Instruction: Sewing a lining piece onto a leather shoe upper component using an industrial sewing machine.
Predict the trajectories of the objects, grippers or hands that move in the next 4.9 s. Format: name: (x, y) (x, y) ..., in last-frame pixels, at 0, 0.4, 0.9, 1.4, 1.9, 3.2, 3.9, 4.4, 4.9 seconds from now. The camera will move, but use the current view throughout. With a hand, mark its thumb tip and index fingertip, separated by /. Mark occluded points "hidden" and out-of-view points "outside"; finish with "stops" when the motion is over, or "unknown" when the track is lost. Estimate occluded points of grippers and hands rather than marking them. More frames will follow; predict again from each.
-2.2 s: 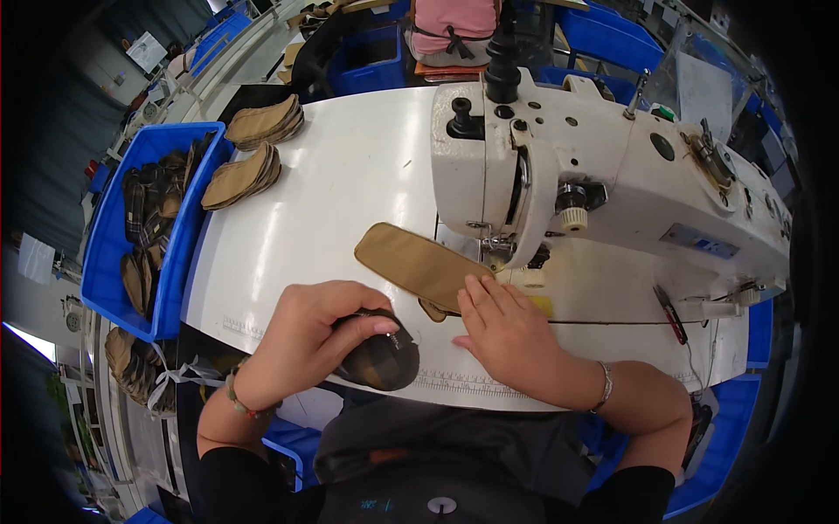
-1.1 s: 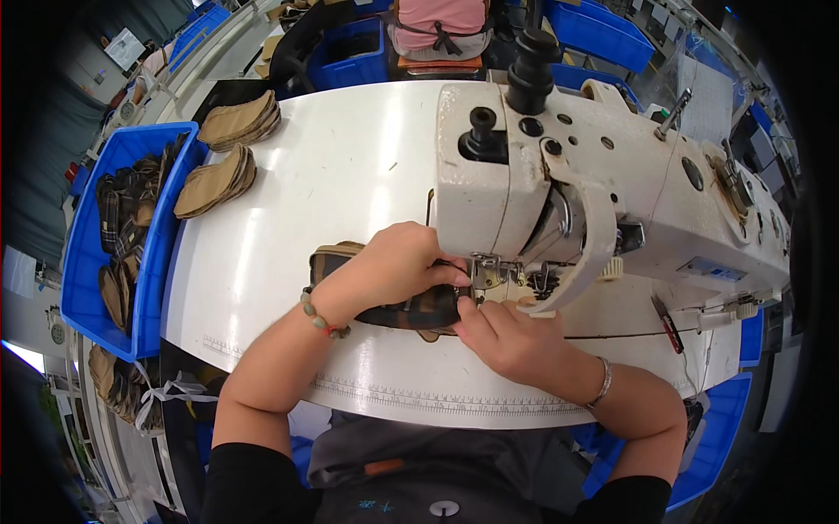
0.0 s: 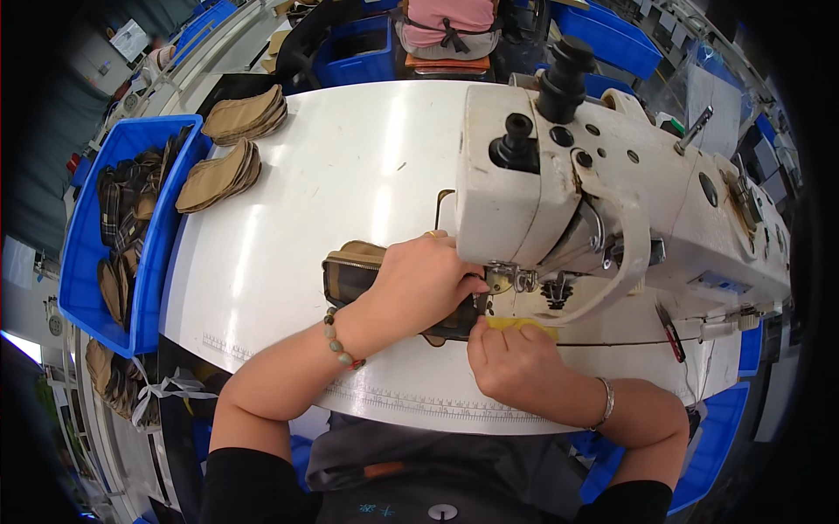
dark plaid upper piece: (400, 296) (401, 297) (401, 294) (400, 285) (402, 265) (402, 266) (401, 263) (402, 267) (403, 275)
tan lining piece: (393, 276) (395, 277) (396, 278) (397, 272) (400, 252) (399, 253) (398, 251) (399, 255) (397, 264)
left hand: (479, 286)/(471, 276) (479, 286)/(472, 274) (480, 292)/(472, 277) (470, 262)/(465, 249) (463, 243)/(470, 224) (464, 283)/(479, 262) (467, 282)/(474, 266) (472, 271)/(477, 259) (472, 266)/(468, 249)
right hand: (493, 342)/(488, 329) (496, 353)/(485, 328) (494, 354)/(484, 330) (498, 333)/(491, 308) (517, 310)/(496, 282) (499, 292)/(497, 291) (502, 324)/(486, 297) (502, 320)/(488, 298) (504, 317)/(490, 292)

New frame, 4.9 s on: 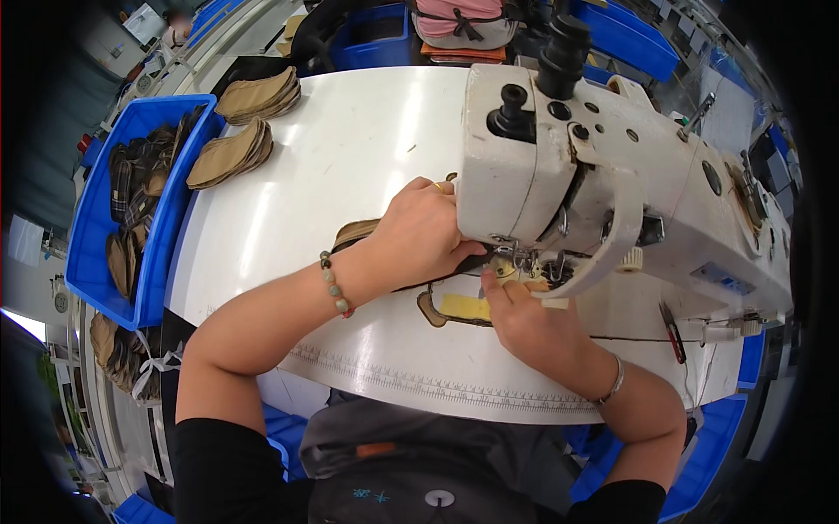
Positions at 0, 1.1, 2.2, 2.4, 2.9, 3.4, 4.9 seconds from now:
dark plaid upper piece: (409, 255) (416, 308) (422, 314) (428, 316) (439, 325) (444, 308) (449, 288)
tan lining piece: (404, 244) hidden (398, 310) (402, 315) (413, 303) (425, 290) (424, 277)
left hand: (477, 249)/(475, 233) (479, 257)/(476, 232) (468, 246)/(472, 226) (466, 248)/(469, 229) (452, 291)/(473, 271) (430, 364)/(469, 300) (427, 332)/(460, 297)
right hand: (508, 303)/(495, 278) (502, 305)/(486, 274) (473, 339)/(474, 319) (474, 339)/(480, 337) (479, 344)/(485, 335) (479, 339)/(482, 316) (480, 352)/(477, 326)

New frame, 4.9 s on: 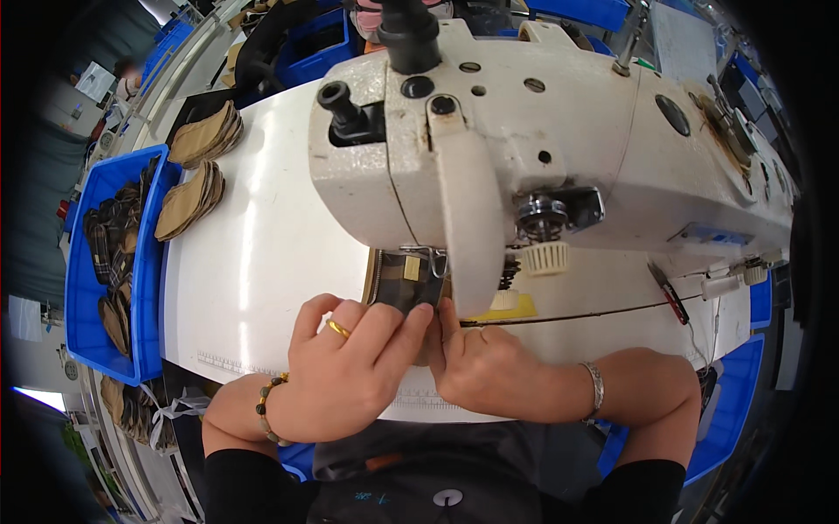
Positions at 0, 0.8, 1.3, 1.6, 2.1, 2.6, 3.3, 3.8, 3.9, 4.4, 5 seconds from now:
dark plaid upper piece: (410, 295) (417, 285) (417, 250) (419, 247) (421, 248) (421, 245) (418, 244) (408, 234) (409, 234) (410, 237) (419, 253)
tan lining piece: (383, 288) (389, 276) (393, 262) (396, 254) (400, 239) (400, 236) (402, 248) (398, 245) (398, 241) stops
left hand: (392, 345)/(417, 305) (429, 338)/(446, 311) (433, 292)/(444, 269) (417, 291)/(421, 274) (418, 277)/(425, 268) (425, 273)/(430, 265) (421, 289)/(384, 242) (427, 289)/(409, 264) (417, 299)/(402, 285) (438, 301)/(442, 275) (426, 300)/(433, 283)
right hand: (460, 352)/(452, 327) (458, 366)/(452, 344) (458, 316)/(449, 294) (466, 296)/(475, 296) (476, 289)/(476, 286) (477, 281)/(472, 277) (467, 285)/(466, 271) (464, 292)/(480, 300) (467, 287)/(479, 295) (465, 296)/(474, 300) (470, 330)/(466, 324)

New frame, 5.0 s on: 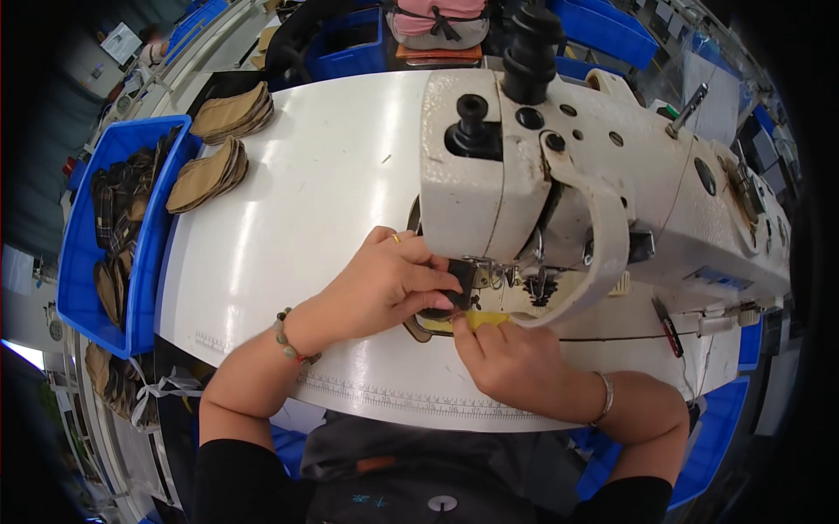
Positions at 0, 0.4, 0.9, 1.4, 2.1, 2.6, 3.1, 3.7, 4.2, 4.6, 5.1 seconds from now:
dark plaid upper piece: (443, 262) (442, 262) (445, 266) (446, 254) (436, 217) (437, 219) (433, 220) (415, 204) (407, 197) (406, 198) (392, 219)
tan lining piece: (420, 245) (420, 247) (420, 250) (421, 234) (422, 211) (422, 210) (419, 211) hidden hidden hidden hidden
left hand: (446, 309)/(453, 292) (446, 303)/(455, 290) (443, 318)/(461, 309) (445, 288)/(461, 277) (459, 290)/(462, 269) (461, 289)/(462, 269) (456, 290)/(462, 272) (455, 270)/(457, 254) (454, 265)/(454, 257) (453, 273)/(452, 263) (456, 262)/(456, 253)
right hand: (482, 342)/(480, 335) (478, 334)/(469, 313) (482, 363)/(469, 325) (485, 333)/(468, 294) (482, 330)/(471, 298) (481, 305)/(484, 300) (485, 318)/(474, 288) (492, 311)/(484, 291) (492, 314)/(475, 285) (492, 312)/(474, 277) (492, 305)/(478, 278)

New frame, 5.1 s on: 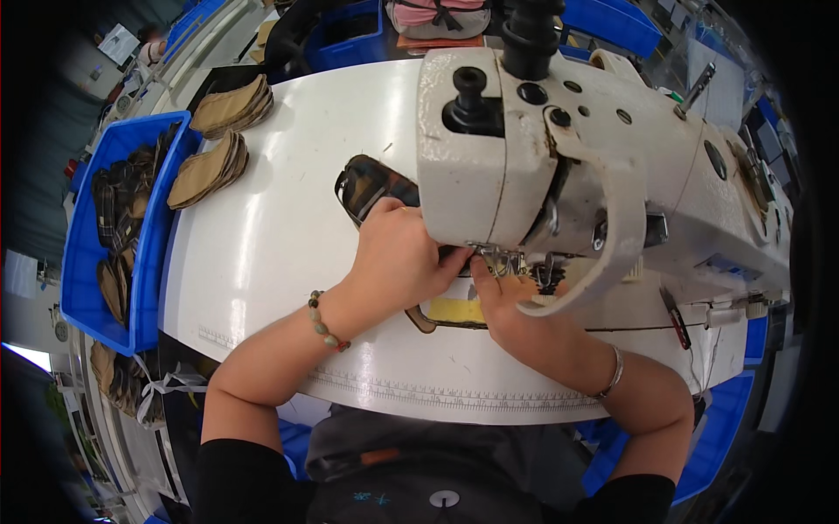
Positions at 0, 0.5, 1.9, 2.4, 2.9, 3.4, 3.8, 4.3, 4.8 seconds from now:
dark plaid upper piece: (395, 207) (389, 220) (391, 248) (385, 248) (387, 247) (381, 238) (384, 244) (384, 250) (388, 252)
left hand: (460, 251)/(461, 242) (463, 254)/(467, 236) (452, 290)/(458, 266) (448, 302)/(466, 275) (456, 293)/(470, 264) (431, 280)/(450, 258) (436, 293)/(456, 260) (447, 297)/(455, 277) (440, 299)/(456, 277)
right hand: (498, 294)/(483, 267) (491, 321)/(475, 292) (479, 322)/(474, 305) (477, 320)/(477, 312) (478, 310)/(477, 300) (484, 310)/(474, 290) (479, 311)/(472, 299) (474, 327)/(472, 313) (475, 327)/(464, 306)

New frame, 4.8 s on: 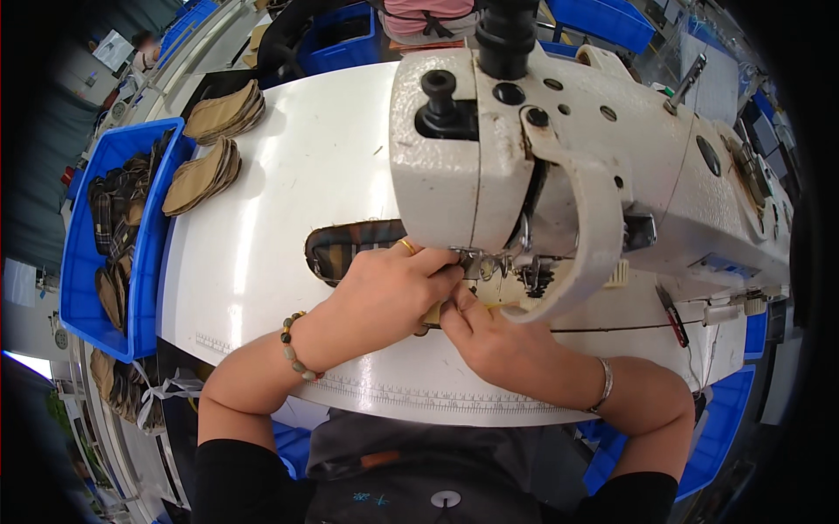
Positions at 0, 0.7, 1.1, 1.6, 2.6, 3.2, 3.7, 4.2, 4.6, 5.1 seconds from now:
dark plaid upper piece: (379, 255) (399, 295) (395, 305) (418, 328) (423, 319) (428, 308) (420, 311) (423, 315) (437, 317) (437, 315)
left hand: (432, 302)/(447, 279) (443, 299)/(459, 270) (426, 293)/(451, 267) (449, 291)/(453, 266) (453, 327)/(418, 325) (438, 318)/(460, 295) (426, 288)/(445, 270) (421, 294)/(451, 268) (437, 333)/(460, 306) (437, 323)/(467, 292)
right hand: (468, 329)/(456, 308) (475, 314)/(467, 302) (479, 328)/(465, 311) (478, 310)/(473, 305) (455, 372)/(458, 367) (468, 343)/(465, 338) (454, 358)/(447, 340) (456, 365)/(461, 356) (457, 386)/(471, 381) (459, 370)/(471, 362)

